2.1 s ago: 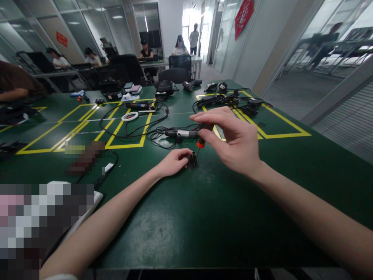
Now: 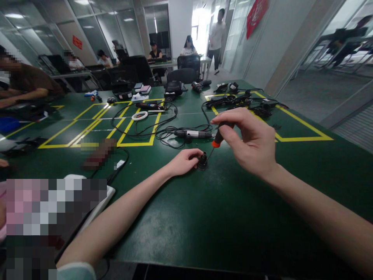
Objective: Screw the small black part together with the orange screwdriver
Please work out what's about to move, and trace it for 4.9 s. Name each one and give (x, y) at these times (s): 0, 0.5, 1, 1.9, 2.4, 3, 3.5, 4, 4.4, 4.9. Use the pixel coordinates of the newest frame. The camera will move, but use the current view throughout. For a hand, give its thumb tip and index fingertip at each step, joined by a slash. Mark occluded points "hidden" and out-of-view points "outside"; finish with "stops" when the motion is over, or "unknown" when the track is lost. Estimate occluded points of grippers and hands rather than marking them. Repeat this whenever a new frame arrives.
right hand: (220, 127)/(211, 125) (223, 128)/(211, 121) (223, 125)/(212, 117) (217, 129)/(209, 123) (213, 133)/(207, 125) (212, 135)/(208, 127) (214, 134)/(210, 126) (220, 132)/(210, 125) (222, 131)/(210, 121) (223, 129)/(209, 120)

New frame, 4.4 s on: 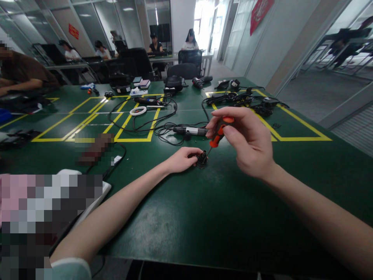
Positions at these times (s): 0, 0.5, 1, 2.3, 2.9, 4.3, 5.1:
left hand: (197, 160)/(208, 161) (197, 160)/(207, 161) (196, 162)/(204, 162) (194, 162)/(202, 161) (196, 168)/(202, 158) (202, 152)/(200, 158) (205, 152)/(201, 159)
right hand: (223, 127)/(210, 118) (224, 126)/(210, 116) (220, 130)/(208, 121) (227, 127)/(214, 122) (220, 127)/(212, 118) (218, 132)/(212, 125) (225, 130)/(213, 128)

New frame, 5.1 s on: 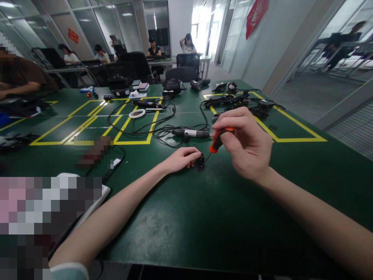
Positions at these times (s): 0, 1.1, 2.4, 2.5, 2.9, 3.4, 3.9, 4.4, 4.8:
orange and black screwdriver: (216, 145) (218, 143) (214, 142) (215, 142) (213, 140) (215, 141) (206, 143) (210, 139) (210, 138)
left hand: (204, 154)/(199, 160) (204, 153)/(201, 160) (202, 174)/(199, 162) (203, 176)/(200, 162) (203, 174)/(201, 161) (203, 174)/(199, 161) (201, 173)/(198, 161) (191, 163)/(199, 160) (192, 162)/(199, 160)
right hand: (221, 133)/(210, 131) (227, 129)/(210, 131) (218, 131)/(204, 120) (219, 131)/(203, 120) (217, 129)/(202, 122) (218, 129)/(201, 131) (204, 131)/(193, 132) (208, 125)/(199, 130) (209, 126)/(202, 127)

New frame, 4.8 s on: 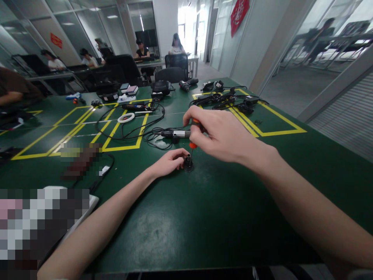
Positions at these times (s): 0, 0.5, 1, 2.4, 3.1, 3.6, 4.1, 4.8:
left hand: (182, 163)/(190, 161) (182, 163)/(190, 161) (184, 161)/(189, 161) (193, 174)/(192, 163) (185, 165)/(193, 163) (184, 164)/(193, 163) (183, 163)/(189, 163) (184, 170)/(188, 160)
right hand: (190, 128)/(185, 130) (184, 130)/(186, 133) (181, 130)/(189, 135) (180, 130)/(188, 134) (186, 131)/(181, 126) (186, 131)/(181, 128) (186, 132)/(181, 126) (181, 128)/(185, 131)

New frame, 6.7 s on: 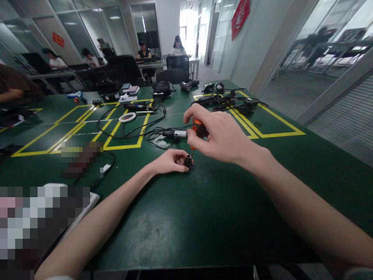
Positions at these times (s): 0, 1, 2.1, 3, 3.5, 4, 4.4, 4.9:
left hand: (190, 172)/(192, 164) (181, 167)/(192, 164) stops

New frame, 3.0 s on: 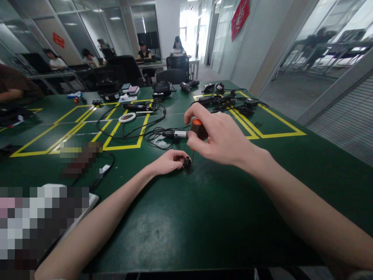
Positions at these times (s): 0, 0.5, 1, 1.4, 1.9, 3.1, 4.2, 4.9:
left hand: (181, 168)/(190, 165) (181, 170)/(189, 165) (183, 169)/(190, 165) (183, 168)/(191, 165) (182, 170)/(191, 160) (184, 159)/(191, 158) (192, 156)/(189, 162) (192, 157)/(188, 161)
right hand: (189, 134)/(182, 127) (187, 131)/(183, 131) (188, 132)/(183, 129) (189, 130)/(185, 129) (187, 130)/(183, 129) (186, 131)/(185, 129) (192, 113)/(197, 130) (198, 99)/(201, 135)

